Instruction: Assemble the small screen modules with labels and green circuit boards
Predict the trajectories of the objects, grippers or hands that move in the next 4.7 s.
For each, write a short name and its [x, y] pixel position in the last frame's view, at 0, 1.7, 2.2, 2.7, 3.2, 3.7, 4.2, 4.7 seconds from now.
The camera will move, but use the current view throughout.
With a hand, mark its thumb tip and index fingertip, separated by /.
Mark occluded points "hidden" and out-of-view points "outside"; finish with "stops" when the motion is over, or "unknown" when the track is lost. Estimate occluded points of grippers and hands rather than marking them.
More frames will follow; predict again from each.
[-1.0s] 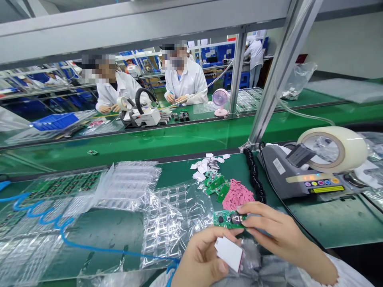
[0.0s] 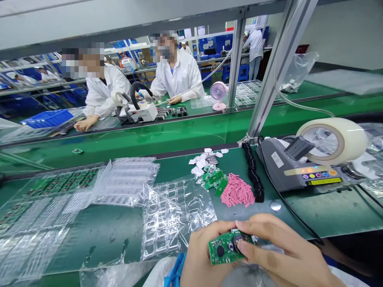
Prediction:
green circuit board: [230, 247] [218, 217] [184, 137] [161, 142] stops
small dark LCD glass: hidden hidden hidden hidden [164, 229] [164, 223] [164, 220] hidden
left hand: [246, 258]/[245, 230] [226, 212]/[221, 208] [186, 131]/[183, 131] [170, 147]/[168, 146] [173, 224]/[173, 229] [169, 219]/[170, 215] [171, 213]/[168, 209] [232, 227]/[225, 213]
right hand: [261, 264]/[236, 250] [234, 215]/[219, 204] unknown

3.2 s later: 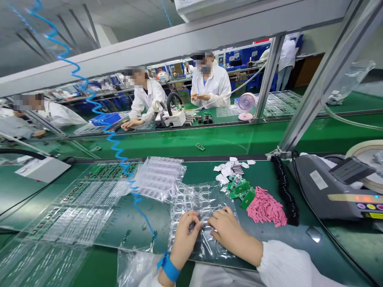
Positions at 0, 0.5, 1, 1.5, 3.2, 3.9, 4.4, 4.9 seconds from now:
small dark LCD glass: [192, 226] [192, 221] [191, 218] hidden outside outside [323, 263] [318, 261]
left hand: [200, 223]/[200, 228] [197, 218]/[197, 215] [199, 213]/[195, 209] [266, 240]/[256, 224] outside outside outside outside
right hand: [210, 230]/[211, 228] [213, 227]/[215, 226] [208, 221]/[208, 221] [267, 245]/[268, 250] outside outside [335, 259]/[335, 269] [328, 254]/[329, 266]

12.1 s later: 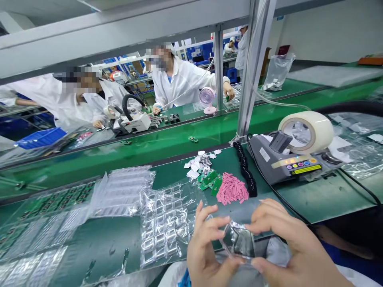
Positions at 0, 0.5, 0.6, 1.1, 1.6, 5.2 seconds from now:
clear plastic screen frame: [236, 240] [229, 230] [227, 225] [201, 216] [201, 218] hidden
small dark LCD glass: [242, 241] [229, 230] [227, 225] [201, 217] [201, 218] hidden
left hand: [244, 262]/[226, 236] [234, 237]/[220, 231] [234, 235]/[220, 230] [192, 211]/[201, 206] [193, 211]/[204, 207] unknown
right hand: [249, 251]/[253, 238] [237, 235]/[244, 231] [236, 233]/[240, 228] [235, 205]/[234, 205] [221, 199]/[225, 201] unknown

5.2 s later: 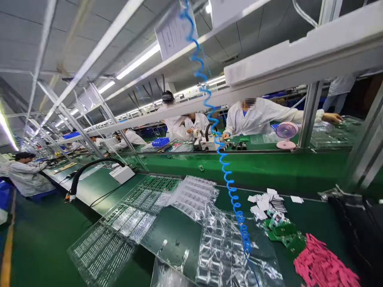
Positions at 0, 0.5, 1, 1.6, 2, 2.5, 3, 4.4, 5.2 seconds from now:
clear plastic screen frame: hidden outside outside outside [301, 271] outside outside outside outside
small dark LCD glass: hidden outside outside outside [300, 271] outside outside hidden hidden
white backlight label: hidden outside outside outside [322, 280] outside outside outside outside
pink connector strip: hidden outside outside outside [296, 259] [328, 278] outside hidden hidden

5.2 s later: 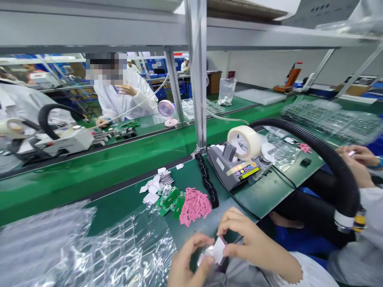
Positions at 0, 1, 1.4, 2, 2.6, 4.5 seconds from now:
clear plastic screen frame: [220, 253] [206, 256] [197, 255] [196, 268] [148, 269] hidden
small dark LCD glass: hidden [206, 255] [197, 254] [196, 264] hidden hidden
white backlight label: [218, 250] hidden hidden hidden [146, 270] hidden
pink connector strip: hidden [206, 241] [196, 241] [173, 252] [152, 262] hidden
green circuit board: hidden hidden hidden hidden [169, 210] [159, 194]
left hand: [216, 253]/[215, 243] [201, 246]/[206, 246] [191, 250]/[196, 254] [188, 266]/[186, 275] [146, 270]/[147, 257] [155, 185]/[156, 181]
right hand: [220, 260]/[216, 245] [246, 227]/[252, 232] [203, 250]/[210, 261] [181, 267]/[195, 263] [176, 208]/[180, 213] [202, 228]/[193, 213]

